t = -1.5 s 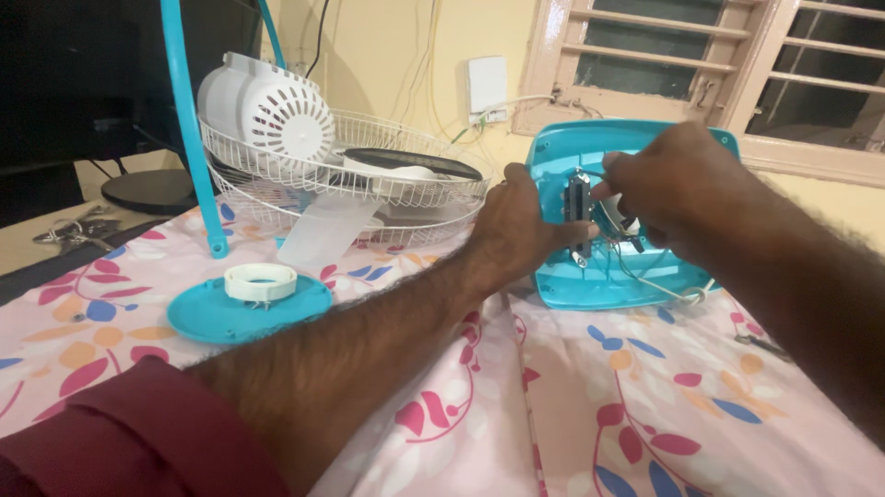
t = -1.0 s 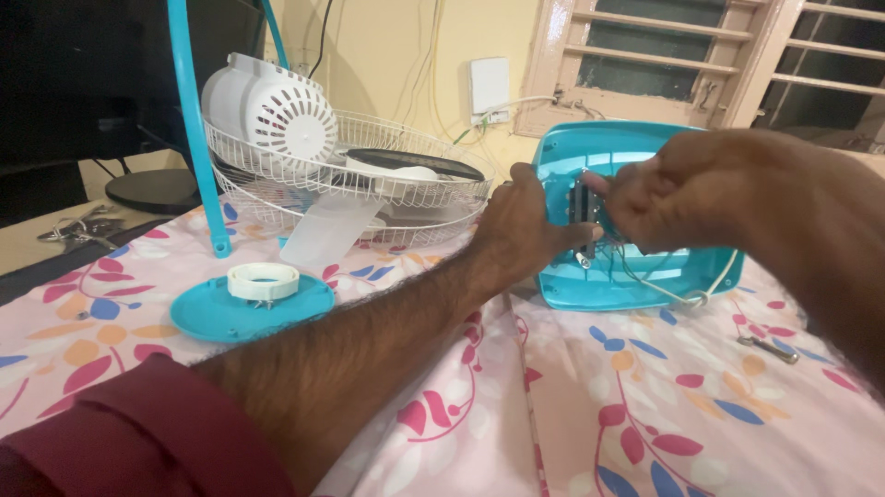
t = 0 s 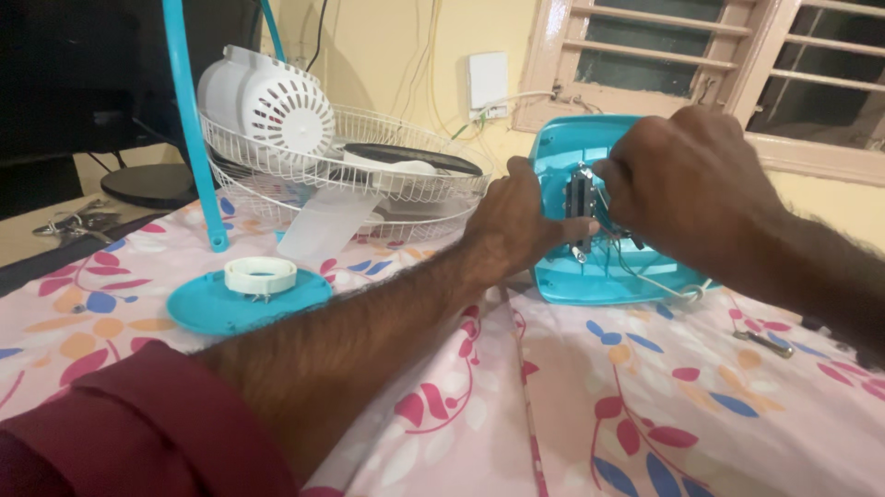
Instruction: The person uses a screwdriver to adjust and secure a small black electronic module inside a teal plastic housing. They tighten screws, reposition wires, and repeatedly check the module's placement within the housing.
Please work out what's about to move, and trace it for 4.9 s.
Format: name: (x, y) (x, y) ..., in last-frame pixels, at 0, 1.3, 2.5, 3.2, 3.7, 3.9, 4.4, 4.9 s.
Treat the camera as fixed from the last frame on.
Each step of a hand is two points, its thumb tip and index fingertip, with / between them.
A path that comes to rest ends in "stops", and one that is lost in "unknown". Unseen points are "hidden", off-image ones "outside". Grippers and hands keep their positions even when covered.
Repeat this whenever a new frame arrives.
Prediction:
yellow-handled screwdriver: hidden hidden (611, 165) (654, 220) (719, 216) (706, 212) (668, 215) (689, 214)
left hand: (594, 234)/(524, 183) (593, 239)/(524, 182) (591, 241)/(526, 188) (579, 230)/(507, 163) (555, 209)/(540, 184) (552, 218)/(534, 193) (582, 238)/(537, 183) (579, 243)/(570, 208)
right hand: (604, 167)/(632, 195) (631, 156)/(641, 168) (619, 159)/(627, 175) (665, 206)/(629, 212) (709, 201)/(701, 211) (703, 198)/(690, 210) (674, 206)/(659, 217) (665, 206)/(661, 199)

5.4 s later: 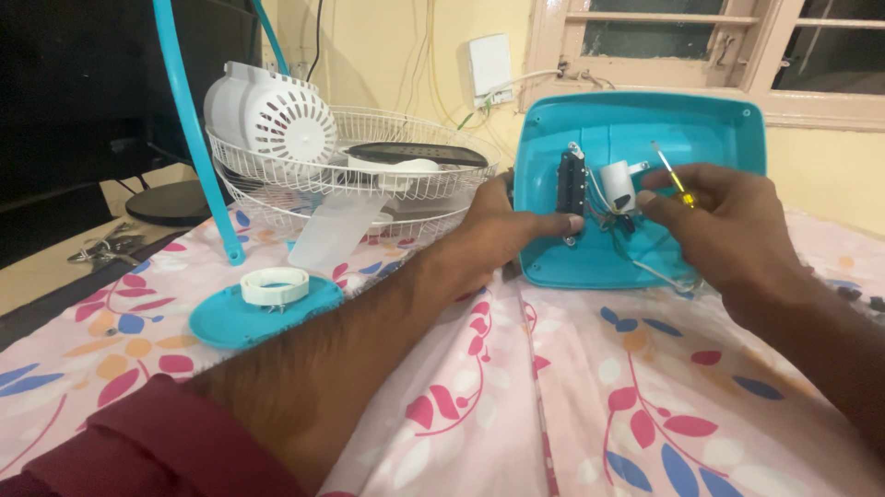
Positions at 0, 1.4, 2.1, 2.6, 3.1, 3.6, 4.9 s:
yellow-handled screwdriver: (684, 196) (724, 344) stops
knotted white power cord: (682, 284) (682, 284) (725, 189) (723, 208) (709, 216) stops
left hand: (577, 226)/(564, 190) (555, 220)/(546, 204) stops
right hand: (645, 204)/(649, 187) (724, 279)/(712, 251) (763, 206)/(788, 198) (747, 239)/(744, 194) (869, 202)/(849, 192) (765, 306)/(757, 302) (809, 307)/(801, 299)

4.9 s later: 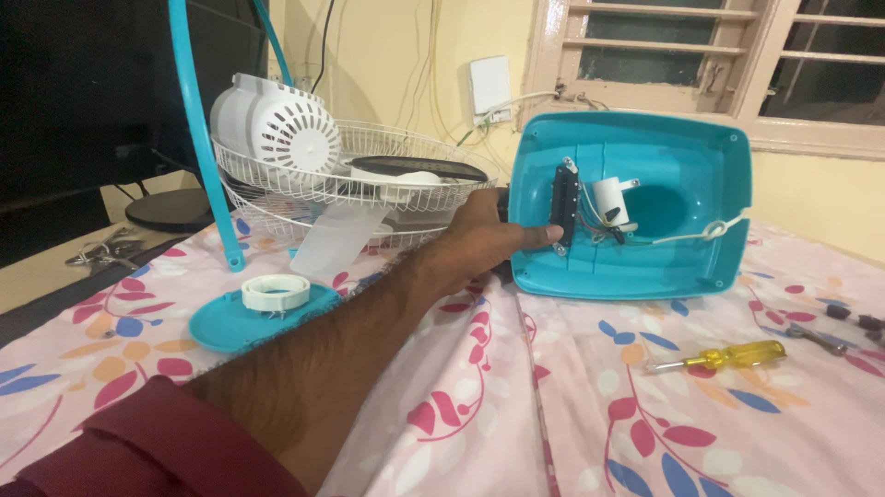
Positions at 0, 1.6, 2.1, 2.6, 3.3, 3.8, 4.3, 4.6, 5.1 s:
left hand: (558, 235)/(544, 215) (558, 236)/(543, 216) (559, 235)/(543, 217) (558, 221)/(512, 171) (571, 190)/(552, 162) (569, 232)/(545, 204) (566, 235)/(540, 216) stops

